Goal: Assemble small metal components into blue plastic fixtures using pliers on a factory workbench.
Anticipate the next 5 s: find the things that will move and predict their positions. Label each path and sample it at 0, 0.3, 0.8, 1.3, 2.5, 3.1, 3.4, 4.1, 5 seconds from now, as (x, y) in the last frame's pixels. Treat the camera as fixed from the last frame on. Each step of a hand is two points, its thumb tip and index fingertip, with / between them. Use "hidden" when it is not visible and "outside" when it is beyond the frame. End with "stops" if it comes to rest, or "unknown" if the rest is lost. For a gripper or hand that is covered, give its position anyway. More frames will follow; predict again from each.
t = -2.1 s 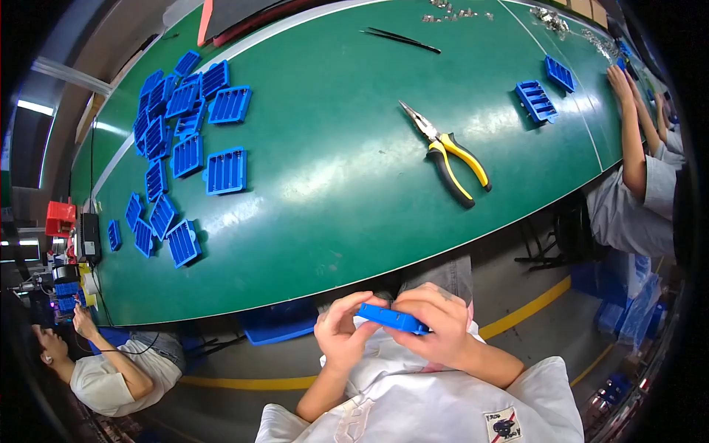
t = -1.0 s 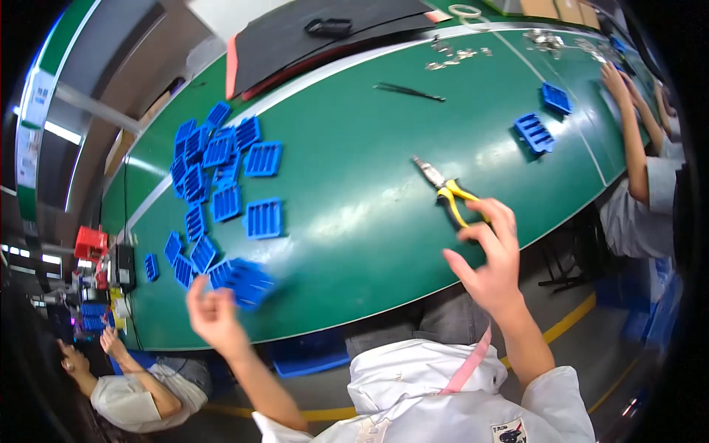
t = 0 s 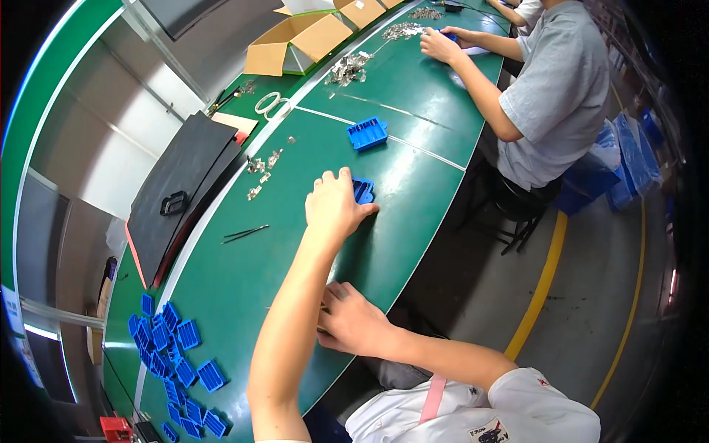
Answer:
blue plastic battery holder: (359, 193) (252, 279) (245, 369) (249, 377) (251, 379) (255, 376) (255, 377) hidden (245, 375)
yellow and black needle-nose pliers: (322, 308) (318, 299) (317, 385) (318, 383) (316, 382) (314, 390) (314, 390) (316, 389) (314, 395)
left hand: (374, 207)/(342, 170) (271, 285)/(261, 248) (261, 366)/(243, 350) (263, 371)/(246, 359) (264, 374)/(244, 363) (270, 371)/(250, 360) (269, 372)/(249, 361) unknown
right hand: (323, 334)/(316, 313) (328, 324)/(332, 304) (337, 392)/(325, 393) (329, 391)/(324, 384) (332, 393)/(330, 389) (332, 400)/(324, 394) (332, 400)/(324, 393) (334, 398)/(327, 391) (333, 406)/(325, 400)

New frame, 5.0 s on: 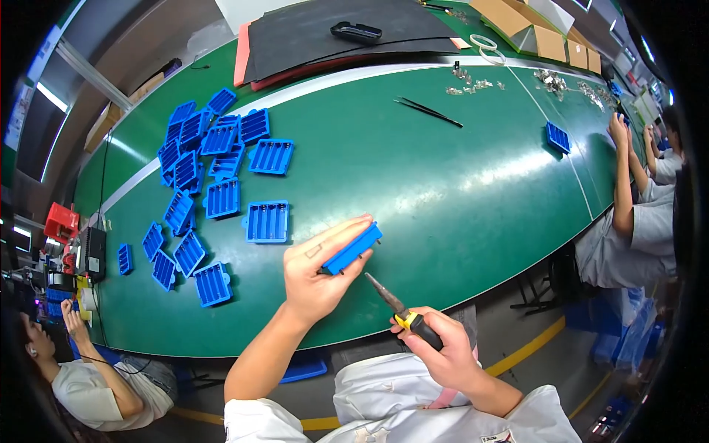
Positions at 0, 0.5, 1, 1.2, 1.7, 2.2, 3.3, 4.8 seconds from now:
blue plastic battery holder: (352, 249) (357, 251) (363, 252) (369, 256) (349, 240) (347, 241) (357, 251) (358, 252)
yellow and black needle-nose pliers: (405, 317) (393, 317) (394, 318) (398, 319) (406, 326) (421, 307) (393, 314) (393, 316)
left hand: (365, 252)/(368, 224) (369, 255)/(371, 224) (371, 256)/(377, 226) (375, 262)/(386, 235) (363, 253)/(354, 224) (357, 256)/(343, 245) (379, 265)/(372, 222) (377, 259)/(378, 223)
right hand: (408, 340)/(404, 328) (397, 340)/(395, 329) (395, 339)/(398, 332) (396, 343)/(401, 328) (406, 349)/(400, 336) (421, 325)/(409, 306) (393, 336)/(392, 325) (394, 337)/(395, 330)

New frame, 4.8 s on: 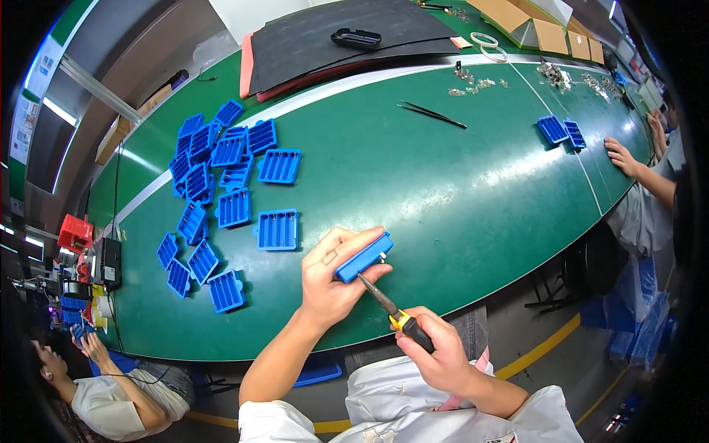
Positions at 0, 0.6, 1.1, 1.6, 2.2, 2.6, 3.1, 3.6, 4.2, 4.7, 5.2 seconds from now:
blue plastic battery holder: (364, 258) (287, 229) (343, 248) (424, 367) (402, 350) (397, 349) (402, 348) (398, 346) (405, 353) stops
yellow and black needle-nose pliers: (400, 319) (416, 336) (474, 245) (477, 226) stops
left hand: (384, 263)/(383, 229) (315, 229)/(303, 201) (367, 260)/(348, 227) (408, 363)/(418, 328) (402, 355)/(394, 344) (394, 353)/(378, 334) (393, 362)/(376, 327) (387, 353)/(386, 333) (392, 361)/(395, 344) (381, 368)/(393, 339) (382, 359)/(391, 338)
right hand: (402, 340)/(403, 333) (416, 355)/(415, 346) (468, 276)/(481, 261) (450, 372)/(441, 365) (415, 355)/(413, 335) (400, 364)/(396, 330) (403, 364)/(399, 331) (402, 354)/(395, 335) (404, 355)/(398, 341) stops

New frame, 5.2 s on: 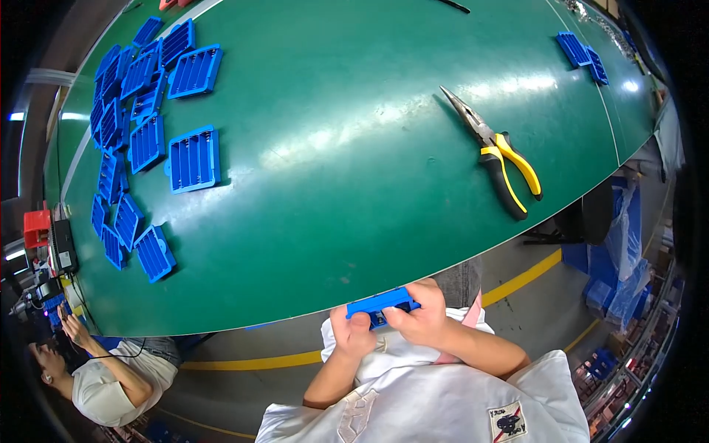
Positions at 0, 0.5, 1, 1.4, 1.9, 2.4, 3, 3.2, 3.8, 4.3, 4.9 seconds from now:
blue plastic battery holder: (382, 306) (382, 304) (379, 312) (380, 314) (379, 316) (383, 323) (355, 332) (363, 307) (366, 306) (371, 307) (369, 317)
left hand: (356, 320)/(366, 284) (356, 314)/(370, 286) (333, 324)/(360, 283) (336, 322)/(358, 282) (342, 323)/(361, 291) (338, 314)/(364, 308) (381, 336)/(364, 315) (377, 309)/(355, 283) (362, 308)/(327, 280) (359, 329)/(345, 282) (350, 339)/(357, 290)
right hand: (380, 310)/(378, 290) (381, 308)/(376, 288) (379, 310)/(375, 296) (380, 310)/(374, 303) (382, 312)/(373, 295) (385, 309)/(376, 309) (426, 315)/(402, 272) (381, 333)/(380, 269) (365, 327)/(362, 285) (369, 335)/(367, 289) (369, 328)/(361, 307)

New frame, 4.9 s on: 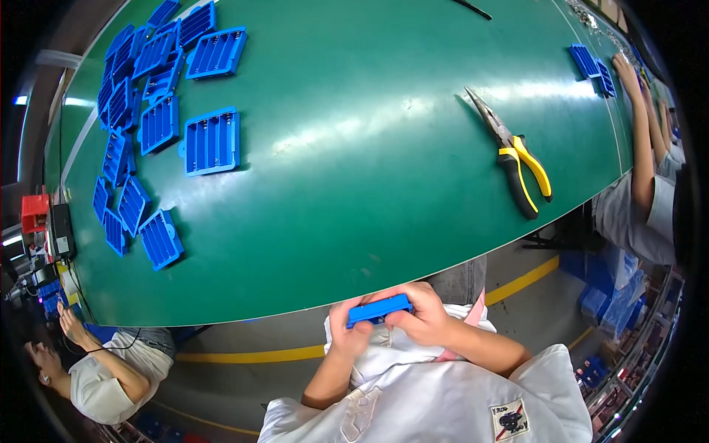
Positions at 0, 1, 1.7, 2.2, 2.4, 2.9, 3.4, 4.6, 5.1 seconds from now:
blue plastic battery holder: (379, 310) (387, 307) (382, 308) (120, 198) (126, 168) stops
yellow and black needle-nose pliers: (511, 147) (511, 147) (511, 147) (511, 147) (511, 147) (513, 143) (360, 31) (384, 20) (380, 14)
left hand: (360, 333)/(365, 285) (357, 319)/(371, 280) (365, 306)/(372, 292) (118, 196)/(115, 185) (100, 195)/(87, 182) (490, 206)/(497, 171) (390, 102)/(369, 62) unknown
right hand: (378, 321)/(371, 300) (386, 310)/(380, 291) (391, 301)/(379, 299) (577, 220)/(535, 204) (571, 215)/(549, 183) (560, 65)/(520, 46) (383, 37)/(395, 35) (398, 67)/(408, 53) (395, 81)/(397, 25)

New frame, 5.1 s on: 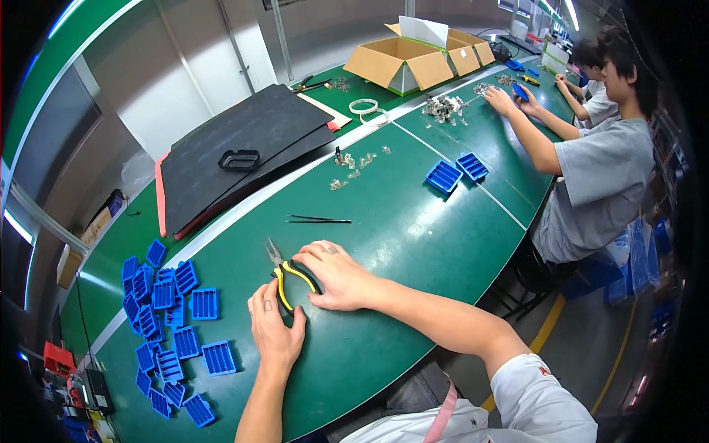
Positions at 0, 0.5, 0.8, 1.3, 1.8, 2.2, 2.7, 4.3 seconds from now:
left hand: (298, 309)/(277, 281) (280, 307)/(259, 283) (292, 303)/(263, 282) (302, 307)/(274, 279) (299, 307)/(276, 280) (306, 308)/(282, 280) (305, 309)/(282, 281) (281, 300)/(278, 292)
right hand: (310, 296)/(298, 259) (314, 281)/(306, 251) (313, 281)/(309, 258) (313, 293)/(303, 268) (316, 290)/(304, 267) unknown

